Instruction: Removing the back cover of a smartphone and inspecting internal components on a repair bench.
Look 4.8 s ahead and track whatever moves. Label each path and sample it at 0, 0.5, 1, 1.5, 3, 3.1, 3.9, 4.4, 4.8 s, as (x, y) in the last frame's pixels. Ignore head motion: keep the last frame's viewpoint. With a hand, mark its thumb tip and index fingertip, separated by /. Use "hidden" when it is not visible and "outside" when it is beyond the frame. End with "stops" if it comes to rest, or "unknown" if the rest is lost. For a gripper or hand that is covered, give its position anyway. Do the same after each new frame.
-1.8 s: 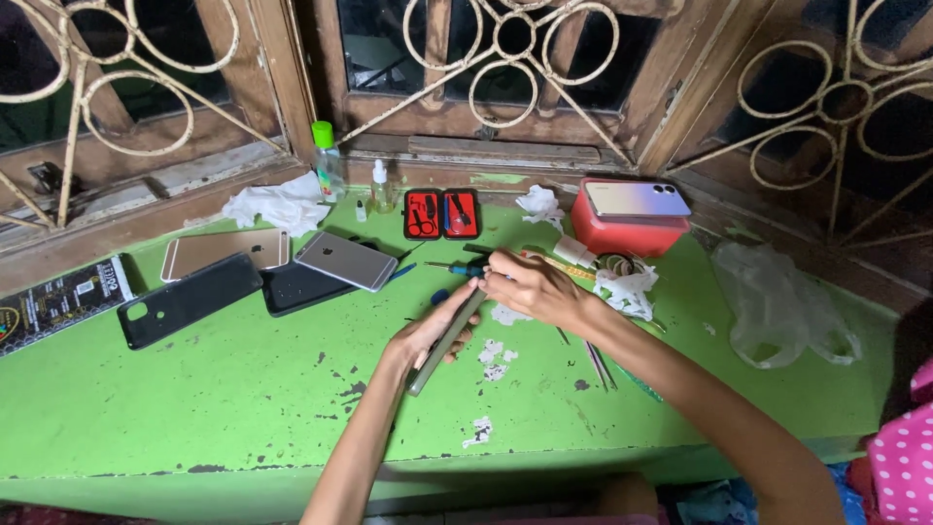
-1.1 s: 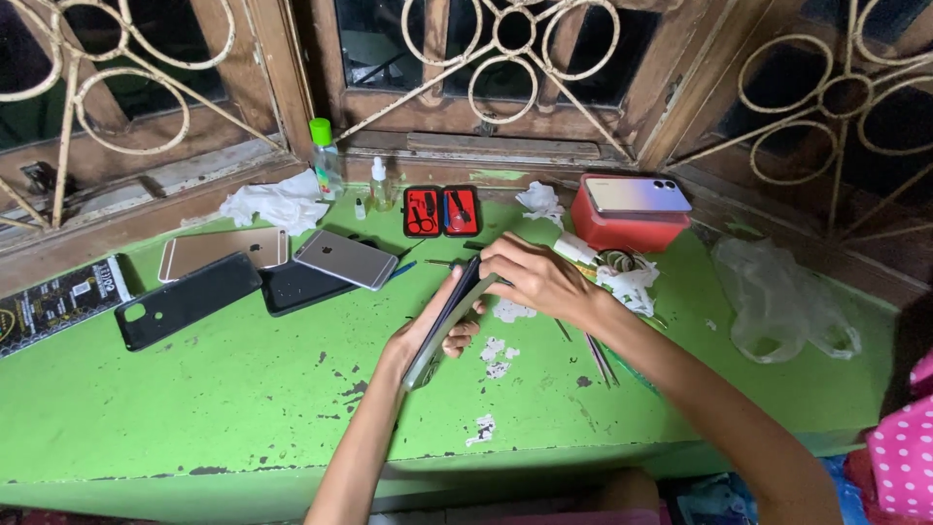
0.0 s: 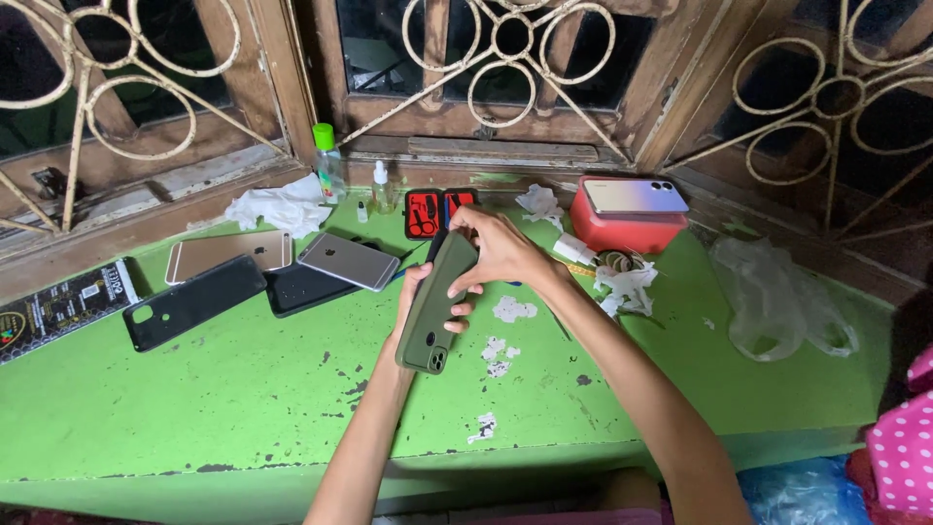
olive green phone case: (436, 305) (432, 305) (430, 304) (429, 303) (452, 328) (464, 329) (457, 314) (457, 304) (492, 303)
purple smartphone: (436, 251) (437, 252) (428, 251) (425, 252) hidden hidden hidden (428, 261) (439, 299)
left hand: (429, 269)/(474, 268) (428, 271)/(473, 267) (419, 267)/(473, 262) (415, 269)/(467, 259) (452, 287)/(487, 291) (455, 291)/(473, 287) (449, 281)/(461, 281) (431, 267)/(449, 274) (425, 258)/(428, 263)
right hand: (457, 293)/(453, 232) (452, 284)/(468, 248) (467, 281)/(464, 230) (459, 284)/(460, 237) (467, 280)/(477, 262) (467, 274)/(475, 259) (480, 214)/(464, 233) (462, 256)/(465, 238) (509, 242)/(505, 238)

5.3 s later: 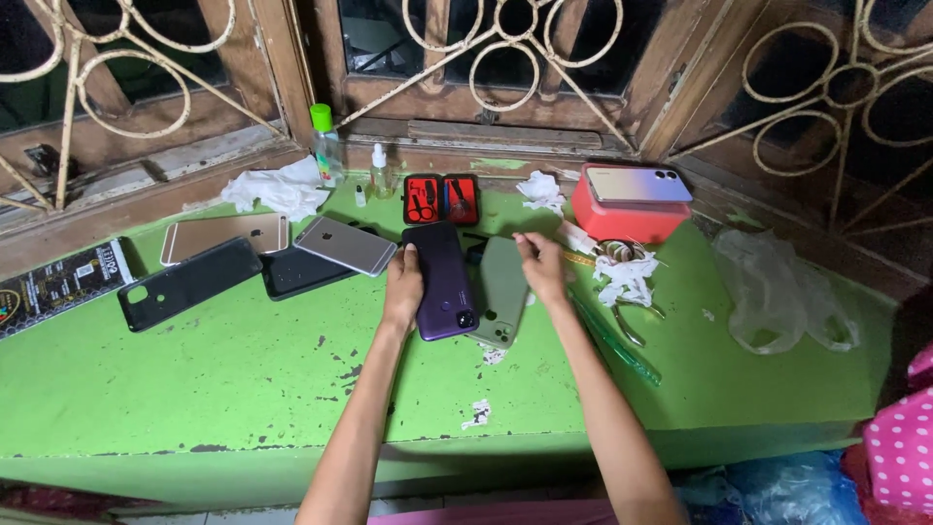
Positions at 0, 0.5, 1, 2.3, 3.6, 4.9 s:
olive green phone case: (501, 292) (486, 333) (486, 333) (431, 322) (471, 289) (477, 295)
purple smartphone: (440, 280) (437, 274) (442, 263) (342, 276) (394, 262) (407, 274)
blue plastic pry pick: hidden hidden hidden (371, 291) (371, 291) (416, 253)
left hand: (420, 244)/(431, 247) (413, 237)/(431, 246) (443, 242)/(438, 253) (352, 247)/(353, 275) (405, 230)/(403, 264) (430, 253)/(422, 272)
right hand: (517, 238)/(511, 234) (447, 282)/(455, 267) (453, 282)/(455, 272) (488, 317)/(444, 289) (507, 320)/(507, 297) (456, 263)/(459, 244)

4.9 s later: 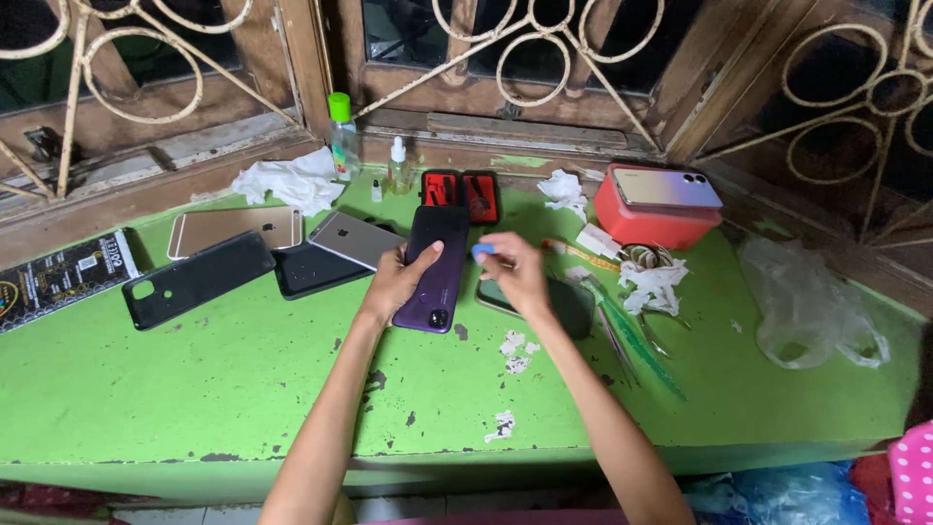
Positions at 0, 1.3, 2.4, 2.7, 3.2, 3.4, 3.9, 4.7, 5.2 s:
purple smartphone: (432, 268) (455, 263) (449, 274) stops
blue plastic pry pick: (483, 251) hidden (667, 255) (690, 252) (674, 262) (652, 266) (643, 268) (629, 271) (660, 280)
left hand: (457, 247)/(446, 266) (486, 279)/(452, 261) (454, 285)/(415, 283) (453, 284)/(413, 283) (458, 288)/(416, 283) (456, 287)/(414, 282) (458, 288)/(416, 281) (460, 294)/(418, 280) (466, 293)/(422, 282)
right hand: (479, 258)/(483, 238) (484, 253)/(484, 246) (508, 272)/(513, 242) (506, 272)/(511, 245) (504, 270)/(509, 251) (506, 271)/(509, 255) (503, 265)/(503, 247) (501, 268)/(502, 245) (506, 265)/(508, 250)

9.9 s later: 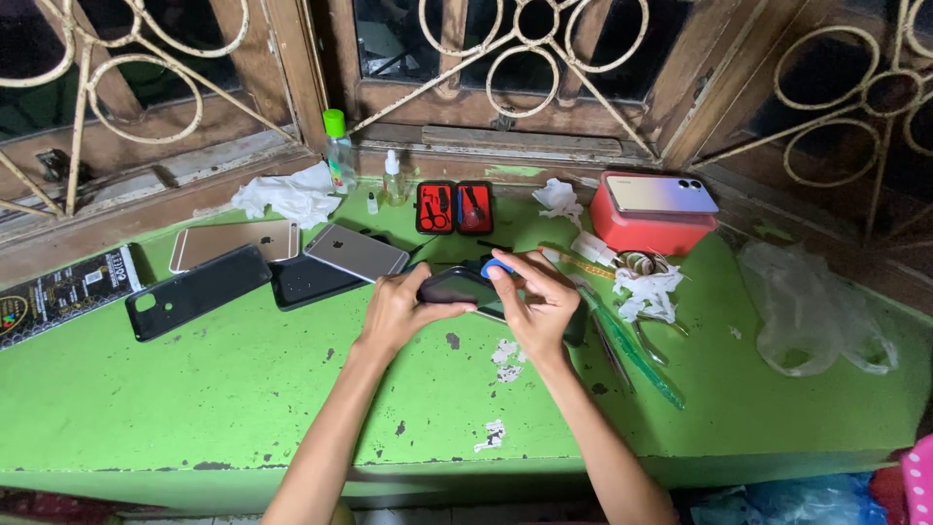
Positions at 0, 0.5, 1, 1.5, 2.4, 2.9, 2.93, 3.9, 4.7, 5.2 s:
purple smartphone: (456, 286) (457, 285) (458, 282) (461, 284) (462, 285) (462, 286) (463, 288) (411, 255) (401, 252) (399, 250)
blue plastic pry pick: (494, 268) (489, 264) (493, 258) (491, 254) (492, 253) (497, 253) (499, 252) (468, 259) (464, 271) (465, 272)
left hand: (468, 311)/(430, 296) (466, 310)/(428, 292) (468, 312)/(432, 292) (471, 314)/(434, 294) (468, 317)/(435, 292) (469, 319)/(441, 289) (469, 319)/(441, 289) (400, 240)/(417, 250) (396, 237)/(394, 249) (396, 238)/(392, 247)
right hand: (492, 271)/(497, 256) (490, 268)/(491, 254) (492, 264)/(498, 245) (482, 266)/(494, 239) (492, 261)/(497, 230) (477, 282)/(494, 233) (479, 281)/(497, 232) (437, 278)/(473, 239) (460, 279)/(471, 269) (461, 278)/(472, 270)

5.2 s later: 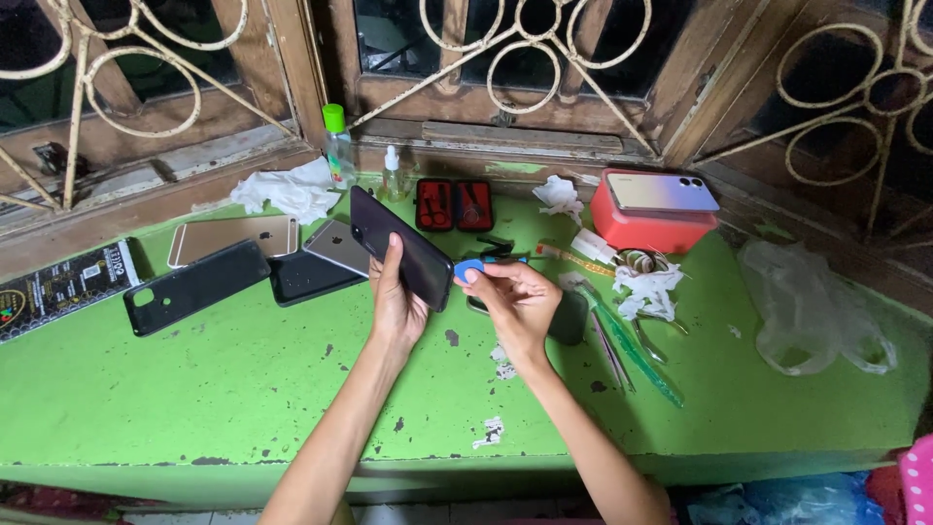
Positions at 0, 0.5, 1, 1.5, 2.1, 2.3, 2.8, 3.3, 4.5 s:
purple smartphone: (401, 248) (397, 244) (389, 242) (399, 244) (404, 247) (404, 247) (426, 260) (428, 260) (439, 275)
left hand: (398, 236)/(394, 245) (398, 230)/(387, 237) (397, 228)/(372, 232) (424, 239)/(385, 229) (427, 242)/(397, 235) (428, 242)/(397, 235) (454, 266)/(423, 238) (452, 264)/(423, 238) (467, 286)/(439, 242)
right hand: (463, 276)/(474, 268) (470, 270)/(478, 265) (468, 274)/(477, 266) (467, 277)/(475, 269) (463, 277)/(470, 270) (460, 279)/(468, 270) (470, 271)/(478, 264) (472, 264)/(479, 257) (478, 262)/(488, 259)

